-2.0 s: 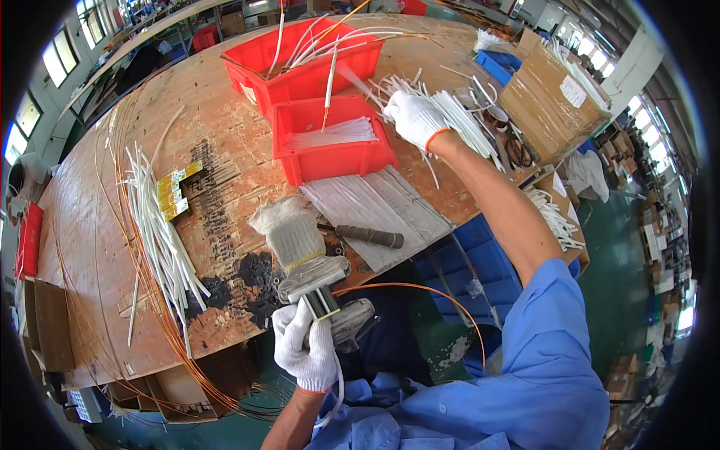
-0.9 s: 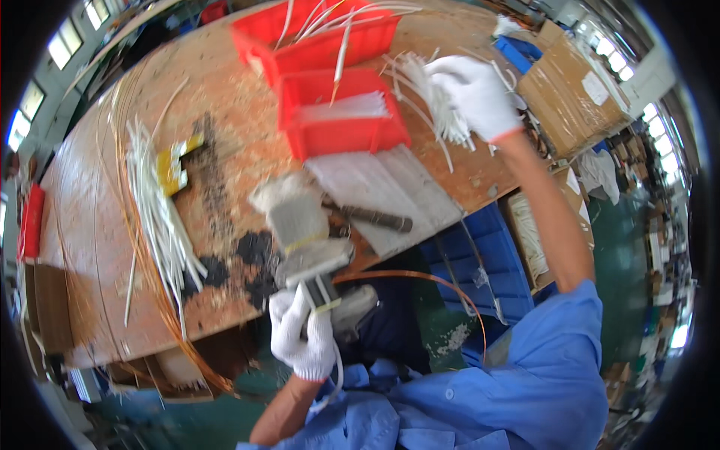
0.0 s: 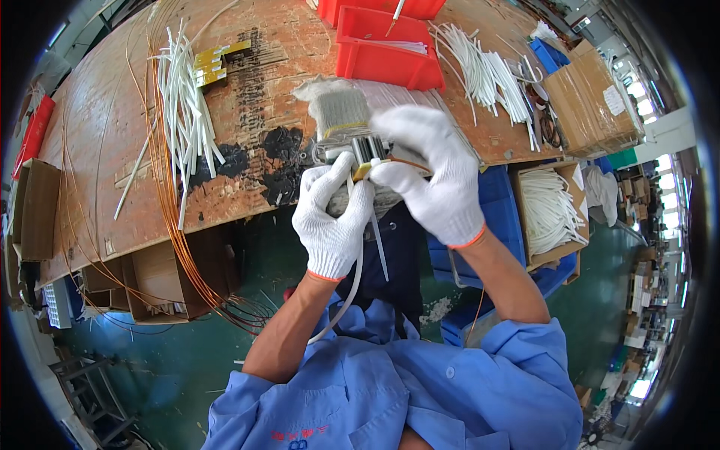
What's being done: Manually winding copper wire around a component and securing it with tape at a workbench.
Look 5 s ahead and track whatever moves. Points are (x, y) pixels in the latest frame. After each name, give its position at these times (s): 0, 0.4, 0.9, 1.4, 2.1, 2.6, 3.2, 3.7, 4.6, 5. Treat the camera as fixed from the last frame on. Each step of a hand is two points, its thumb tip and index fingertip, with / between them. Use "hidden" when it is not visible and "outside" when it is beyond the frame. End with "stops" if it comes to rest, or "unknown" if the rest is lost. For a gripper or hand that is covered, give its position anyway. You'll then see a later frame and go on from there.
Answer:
copper wire: (419, 166) (409, 214) (364, 181) (366, 238) (476, 189) (370, 221) (376, 205) (411, 213) (411, 188) (410, 176)
left hand: (362, 187)/(346, 156) (366, 181)/(350, 151) (371, 193)/(333, 167) (362, 187)/(346, 155) (368, 190)/(349, 161) (363, 187)/(345, 152) (375, 190)/(352, 152) (367, 185)/(351, 150) (355, 204)/(339, 174) (366, 186)/(350, 150)
right hand: (375, 167)/(388, 119) (435, 246)/(437, 239) (345, 141)/(355, 138) (372, 264)/(381, 252) (336, 234)/(340, 214) (381, 251)/(376, 234) (379, 242)/(379, 228) (418, 246)/(419, 236) (316, 207)/(321, 191) (415, 196)/(417, 193)

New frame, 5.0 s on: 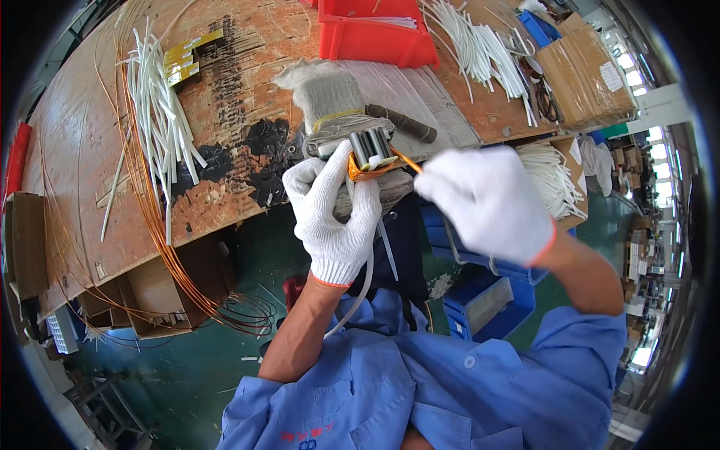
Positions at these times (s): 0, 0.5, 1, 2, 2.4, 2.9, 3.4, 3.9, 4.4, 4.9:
copper wire: (408, 162) (381, 188) (416, 202) (392, 202) (364, 173) (417, 190) (356, 167) (367, 169) (379, 172) (383, 166)
left hand: (365, 181)/(346, 143) (361, 194)/(343, 150) (378, 175)/(353, 144) (400, 183)/(358, 141) (394, 180)/(355, 149) (376, 157)/(317, 128) (381, 181)/(350, 153) (383, 178)/(338, 149) (396, 186)/(346, 148) (395, 184)/(347, 146)
right hand: (423, 193)/(425, 190) (379, 250)/(373, 216) (447, 250)/(457, 245) (411, 266)/(424, 255) (377, 133)/(387, 141) (429, 243)/(436, 239) (333, 142)/(339, 128) (314, 204)/(322, 185) (389, 263)/(390, 244) (423, 231)/(423, 224)

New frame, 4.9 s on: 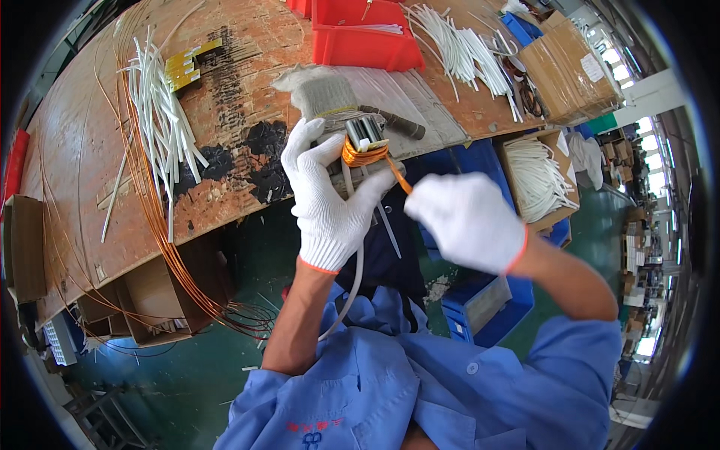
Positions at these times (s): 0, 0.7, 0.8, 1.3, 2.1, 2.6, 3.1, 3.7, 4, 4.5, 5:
copper wire: (371, 156) (366, 157) (366, 159) (347, 162) (348, 161) (341, 161) (335, 162) (353, 158) (354, 158) (332, 201) (325, 187)
left hand: (384, 173)/(337, 139) (372, 172)/(335, 140) (372, 180)/(336, 141) (359, 171)/(320, 146) (346, 173)/(321, 140) (336, 179)/(313, 153) (334, 172)/(313, 141) (346, 167)/(325, 141) (345, 172)/(324, 141) (333, 199)/(297, 165) (343, 186)/(297, 157)
right hand: (414, 215)/(413, 209) (407, 210)/(410, 206) (389, 250)/(391, 233) (323, 113)/(343, 111) (393, 127)/(391, 119) (242, 127)/(236, 121) (392, 127)/(384, 119) (387, 218)/(397, 212) (397, 214)/(403, 202) (406, 232)/(391, 211) (383, 254)/(374, 212)

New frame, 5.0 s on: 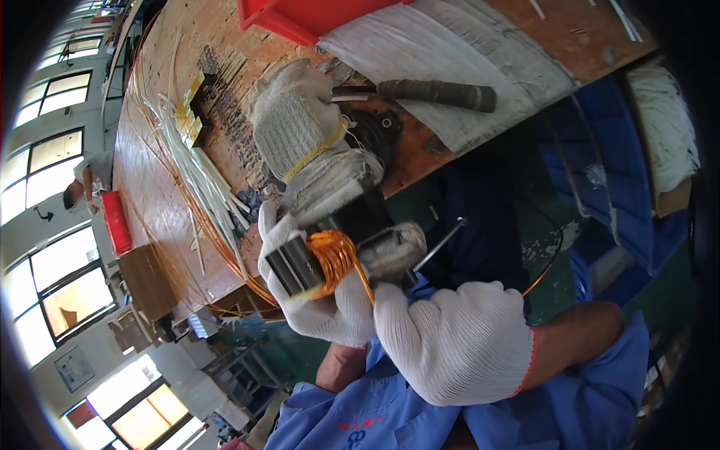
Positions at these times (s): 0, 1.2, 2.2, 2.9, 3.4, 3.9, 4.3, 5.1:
copper wire: (335, 256) (361, 226) (377, 214) (362, 234) (369, 212) (342, 240) (348, 229) (346, 227)
left hand: (363, 245)/(294, 225) (399, 228)/(319, 198) (430, 236)/(314, 197) (430, 238)/(311, 198) (411, 228)/(321, 192) (410, 228)/(326, 194) (394, 225)/(314, 195) (455, 343)/(484, 344)
right hand: (415, 329)/(399, 288) (419, 260)/(423, 235) (454, 290)/(453, 274) (422, 328)/(418, 310) (389, 199)/(418, 191) (290, 207)/(294, 185) (399, 236)/(393, 207) (543, 22)/(534, 8)

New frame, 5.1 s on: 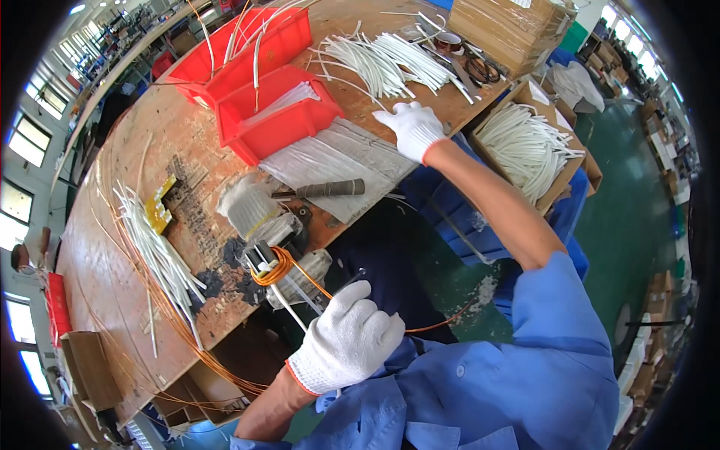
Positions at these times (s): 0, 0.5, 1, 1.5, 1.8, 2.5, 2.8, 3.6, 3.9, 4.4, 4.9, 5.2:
copper wire: (281, 265) (279, 266) (435, 294) (489, 327) (503, 334) (518, 338) (516, 338) (470, 319) (424, 310) (322, 276) (420, 297) (368, 297)
white insulating sleeve: hidden (469, 185) (541, 288) (572, 358) (582, 353) (578, 363) (581, 363) (571, 346) (551, 338) (512, 338) (518, 333) (467, 301)
left hand: (375, 338)/(394, 325) (402, 326)/(411, 320) (520, 314)/(524, 311) (552, 353)/(548, 349) (555, 357)/(548, 355) (554, 356)/(551, 352) (553, 355)/(551, 351) (523, 349)/(529, 328) (489, 337)/(492, 332) (476, 339)/(477, 336) (381, 294)/(399, 285) (335, 294)/(351, 287)
right hand: (393, 128)/(387, 120) (491, 210)/(489, 201) (564, 326)/(576, 303) (545, 364)/(555, 354) (542, 366)/(553, 357) (544, 366)/(556, 345) (546, 363)/(556, 347) (535, 357)/(541, 352) (508, 346)/(513, 341) (503, 340)/(505, 323) (507, 336)/(508, 329) (405, 312)/(412, 306)

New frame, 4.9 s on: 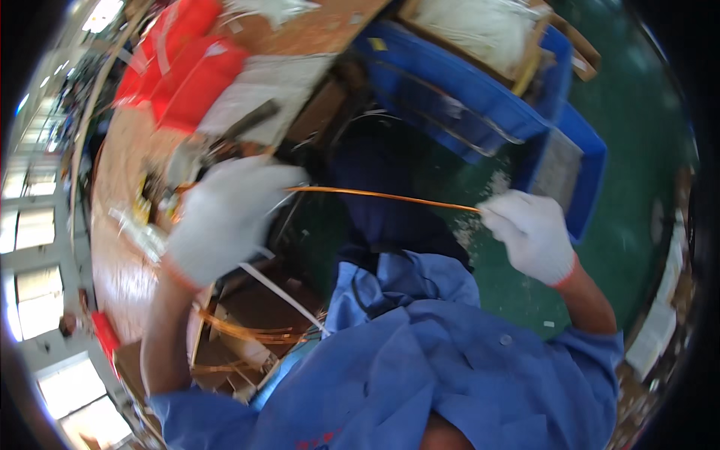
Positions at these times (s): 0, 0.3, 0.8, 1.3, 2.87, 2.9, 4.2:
copper wire: (326, 190) (271, 206) (181, 215) (189, 208) (193, 213) (195, 208) (211, 190)
translucent cable tie: (231, 233) (231, 233) (231, 233) (231, 233) (231, 233) (231, 233) (190, 216)
white insulating sleeve: (501, 216) (417, 186) (396, 228) (316, 275) (292, 175) (285, 143) (240, 162)
left hand: (279, 200)/(296, 184) (244, 215)/(254, 203) (253, 214)/(258, 197) (283, 251)/(332, 260) (199, 225)/(167, 193) (202, 223)/(168, 190) (218, 218)/(177, 182)
right hand: (486, 222)/(483, 213) (325, 213)/(329, 205) (518, 260)/(507, 267) (494, 350)/(479, 353) (277, 199)/(273, 197) (270, 166)/(265, 160) (202, 221)/(217, 228)

